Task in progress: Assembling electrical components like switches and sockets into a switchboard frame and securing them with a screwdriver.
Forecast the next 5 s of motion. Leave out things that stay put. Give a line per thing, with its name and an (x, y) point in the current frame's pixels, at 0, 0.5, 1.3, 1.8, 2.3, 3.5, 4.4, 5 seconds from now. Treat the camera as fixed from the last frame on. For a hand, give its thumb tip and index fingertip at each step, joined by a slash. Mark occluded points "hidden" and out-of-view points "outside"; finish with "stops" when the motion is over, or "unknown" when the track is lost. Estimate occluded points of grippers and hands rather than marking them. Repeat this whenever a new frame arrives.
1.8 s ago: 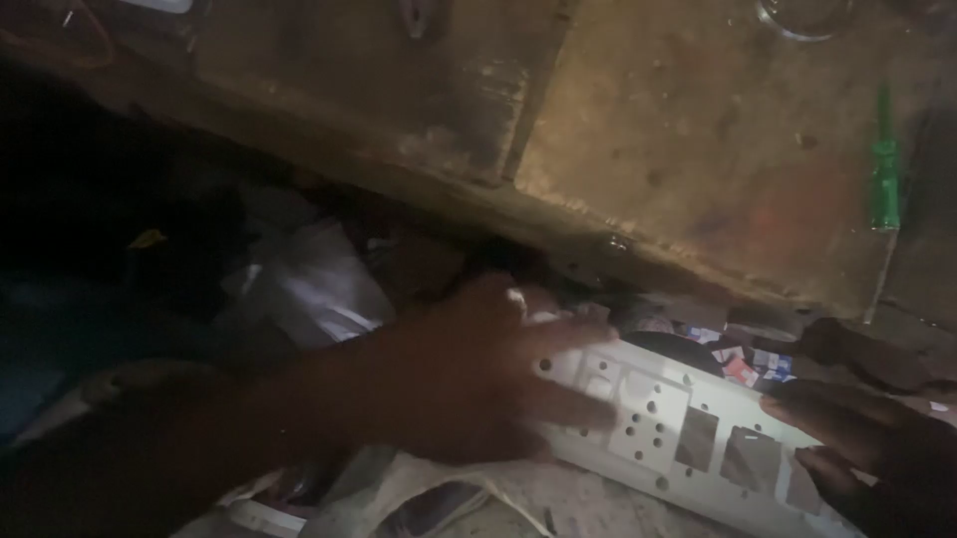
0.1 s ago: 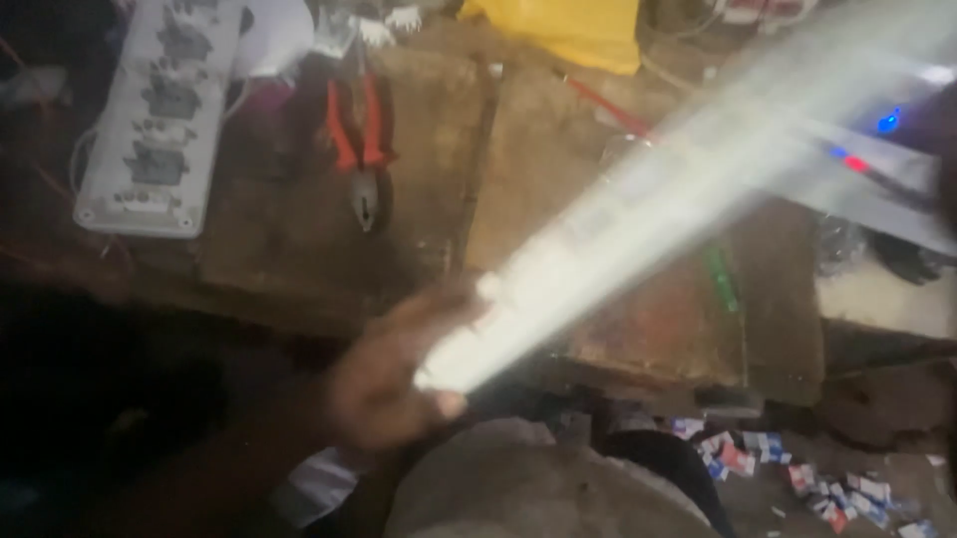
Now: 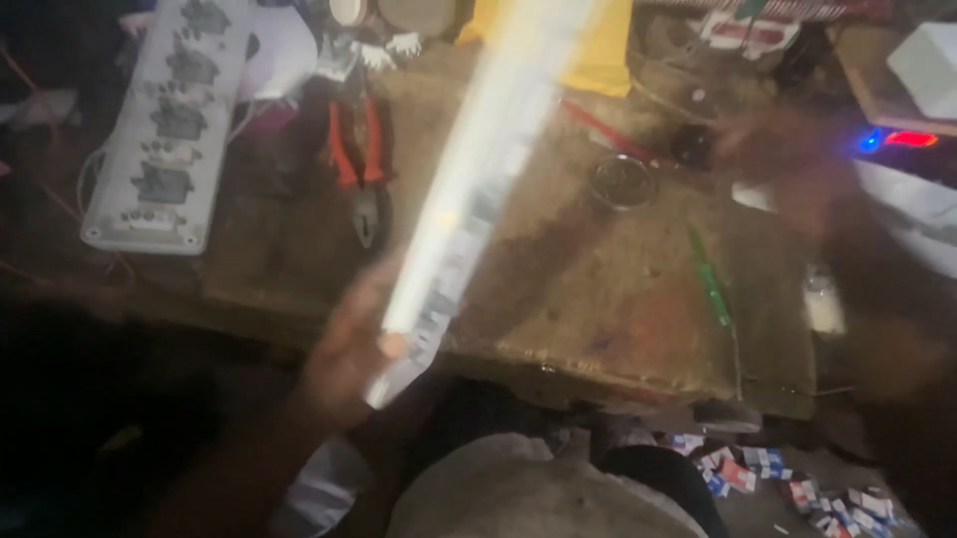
white switchboard frame with empty slots: (486, 142) (447, 145) (521, 157) (546, 160) (552, 160) stops
left hand: (401, 345)/(422, 259) (391, 259)/(446, 228) (463, 257)/(522, 235) (480, 270)/(540, 253) (484, 271)/(543, 258) (479, 274)/(536, 255) (474, 284)/(531, 270) (472, 284)/(522, 248)
right hand: (737, 177)/(726, 154) (640, 219)/(629, 196) (594, 190)/(591, 180) (566, 239)/(564, 232) (567, 235)/(566, 227) (578, 253)/(568, 225) stops

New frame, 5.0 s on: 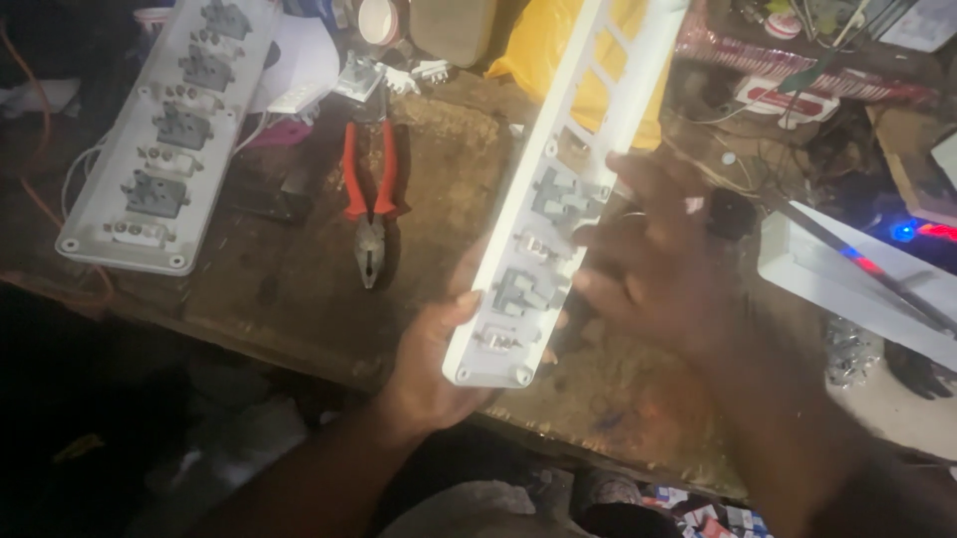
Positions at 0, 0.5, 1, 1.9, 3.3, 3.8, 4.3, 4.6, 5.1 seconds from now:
white switchboard frame with empty slots: (567, 175) (568, 174) (569, 172) (571, 172) (514, 165) (523, 167) (564, 192) (582, 191) (598, 194)
left hand: (468, 291)/(526, 257) (474, 296)/(533, 282) (471, 293)/(530, 278) (466, 292)/(527, 288) (433, 281)/(494, 239) (443, 280)/(496, 238) (488, 281)/(528, 237) (500, 288)/(538, 236) (523, 296)/(557, 241)
right hand: (580, 273)/(573, 240) (586, 269)/(572, 239) (583, 266)/(576, 246) (590, 264)/(575, 239) (646, 245)/(639, 227) (627, 244)/(634, 241) (609, 237)/(618, 222) (579, 256)/(578, 240) (577, 254)/(575, 240)

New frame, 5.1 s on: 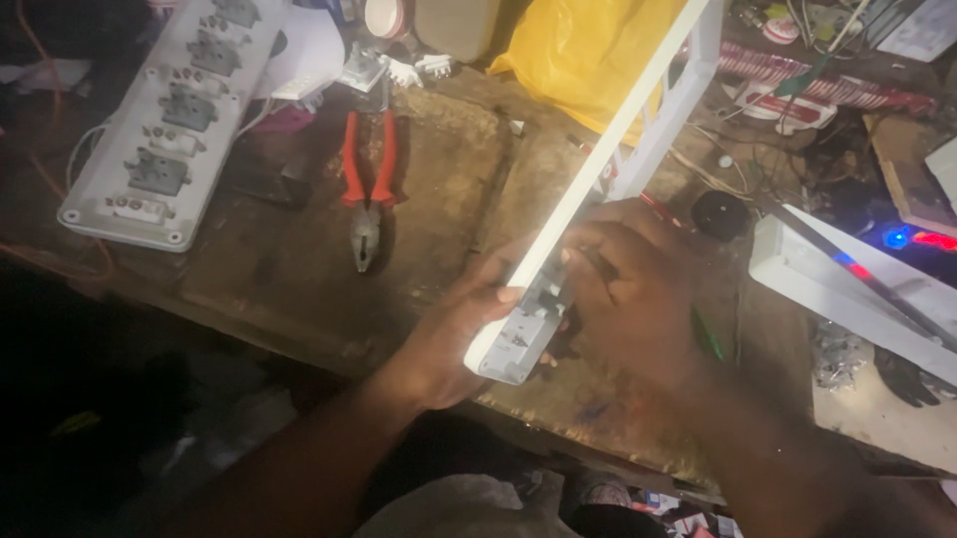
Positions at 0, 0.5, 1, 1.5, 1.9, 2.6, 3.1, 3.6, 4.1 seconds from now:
white switchboard frame with empty slots: (592, 191) (595, 192) (604, 192) (596, 190) (591, 207) (567, 231) (566, 233) (575, 224) (581, 217)
left hand: (515, 291)/(552, 239) (519, 290)/(550, 243) (523, 294)/(552, 249) (512, 291)/(548, 238) (503, 276)/(537, 255) (470, 218)/(552, 235) (481, 244)/(551, 257) (484, 265)/(551, 267) (492, 276)/(539, 243)
right hand: (571, 251)/(569, 236) (574, 252)/(575, 236) (573, 253)/(581, 243) (583, 266)/(578, 242) (584, 270)/(575, 245) (556, 269)/(551, 249) (555, 274)/(550, 253) (560, 266)/(559, 224) (562, 275)/(563, 234)

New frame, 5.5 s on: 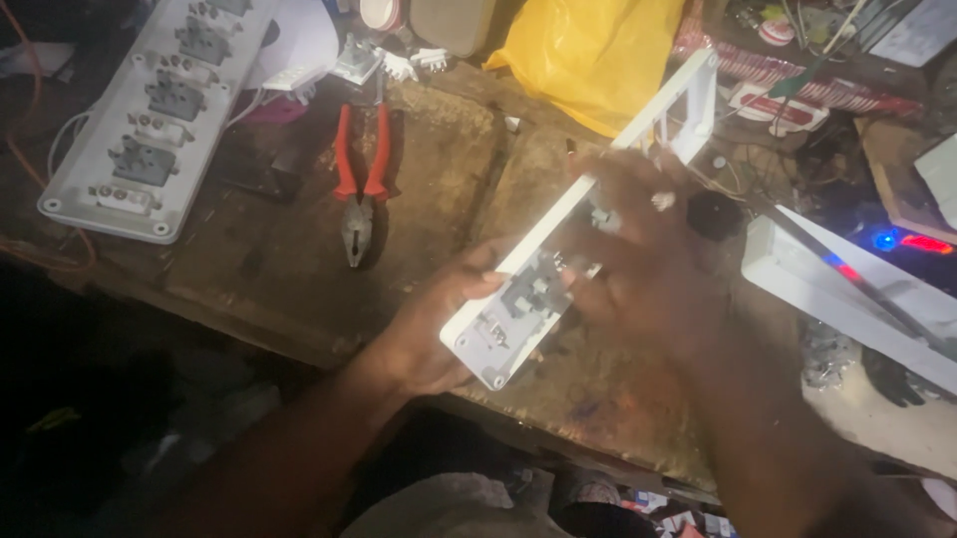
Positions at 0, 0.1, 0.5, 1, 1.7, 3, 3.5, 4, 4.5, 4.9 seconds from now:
white switchboard frame with empty slots: (589, 214) (588, 215) (587, 214) (592, 213) (650, 123) (573, 248) (572, 235) (586, 230) (594, 230) (600, 232)
green screwdriver: hidden hidden hidden hidden hidden (705, 293) (714, 348) (679, 363) (684, 367) (686, 367)
left hand: (498, 281)/(540, 245) (495, 280)/(538, 246) (497, 280)/(537, 249) (500, 279)/(541, 245) (580, 328)/(587, 254) (564, 354)/(588, 325) (574, 338)/(588, 302) (587, 338)/(601, 308) (596, 340)/(605, 314) (596, 340)/(603, 316)
right hand: (576, 261)/(565, 234) (580, 263)/(569, 235) (573, 265)/(568, 234) (574, 267)/(567, 237) (647, 237)/(643, 194) (709, 309)/(713, 275) (744, 383)/(727, 333) (718, 418)/(712, 376) (715, 430)/(708, 380) (711, 446)/(715, 386)

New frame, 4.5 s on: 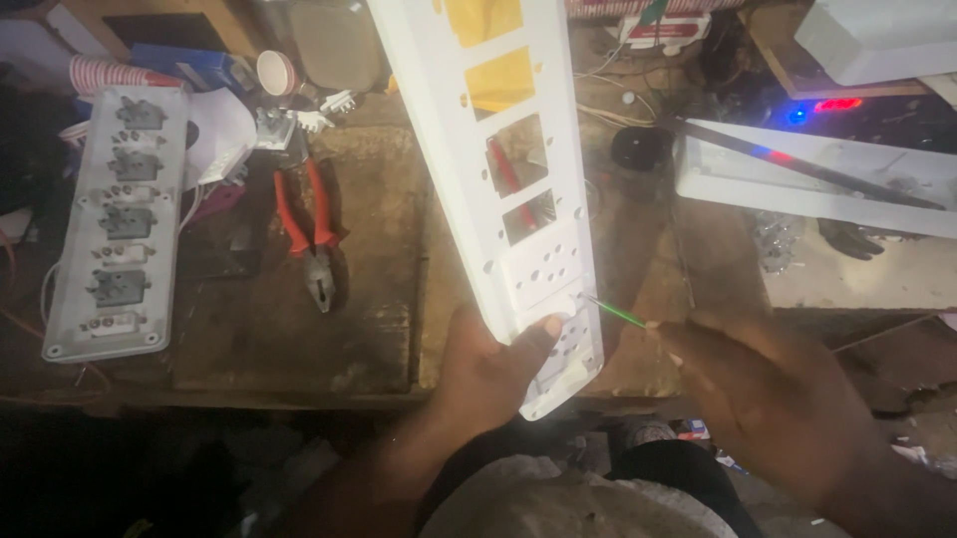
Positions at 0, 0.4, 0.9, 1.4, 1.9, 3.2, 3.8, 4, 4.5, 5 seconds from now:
white switchboard frame with empty slots: (523, 217) (530, 216) (537, 221) (541, 224) (545, 223) (550, 222) (553, 224) (554, 222) (553, 234) (565, 250)
green screwdriver: (643, 324) (646, 324) (649, 331) (649, 333) (647, 329) (675, 333) (663, 315) (663, 326) (687, 268) hidden
left hand: (554, 324)/(557, 295) (554, 323)/(557, 296) (559, 328)/(560, 298) (562, 328)/(564, 300) (562, 330)/(564, 299) (574, 331)/(576, 307) (576, 329)/(577, 303) (577, 330)/(577, 305) (569, 342)/(583, 306) (574, 359)/(589, 334)
right hand: (686, 376)/(667, 331) (687, 391)/(675, 334) (686, 396)/(680, 340) (706, 399)/(682, 340) (704, 404)/(680, 334) (682, 352)/(680, 335) (698, 362)/(686, 324) (679, 331)/(675, 327) (647, 352)/(640, 307) (627, 358)/(627, 327)

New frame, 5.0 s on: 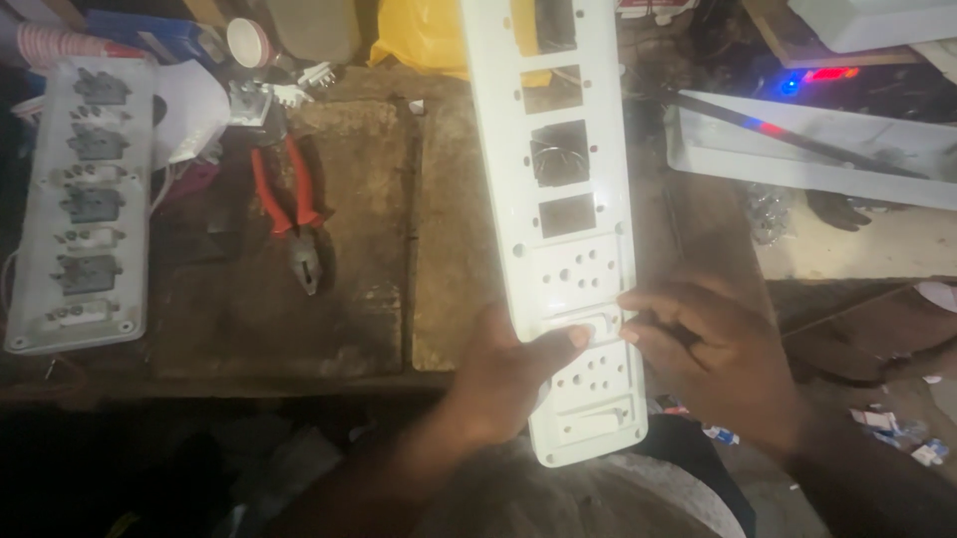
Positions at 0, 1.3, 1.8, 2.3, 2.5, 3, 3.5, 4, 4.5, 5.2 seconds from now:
white switchboard frame with empty slots: (565, 224) (565, 244) (557, 243) (545, 246) (547, 246) (557, 249) (552, 257) (550, 261) (550, 259) (561, 248)
left hand: (578, 335)/(592, 310) (581, 350)/(593, 330) (573, 343)/(589, 320) (566, 335)/(582, 318) (569, 334)/(586, 315) (578, 345)/(588, 318) (578, 350)/(587, 323) (574, 349)/(586, 318) (572, 351)/(583, 323) (580, 340)/(578, 325)
right hand: (631, 332)/(630, 301) (614, 356)/(615, 324) (606, 350)/(612, 317) (606, 352)/(602, 316) (606, 351)/(603, 318) (615, 347)/(614, 317) (608, 353)/(607, 319) (603, 352)/(603, 320) (602, 355)/(600, 322) (613, 341)/(612, 318)

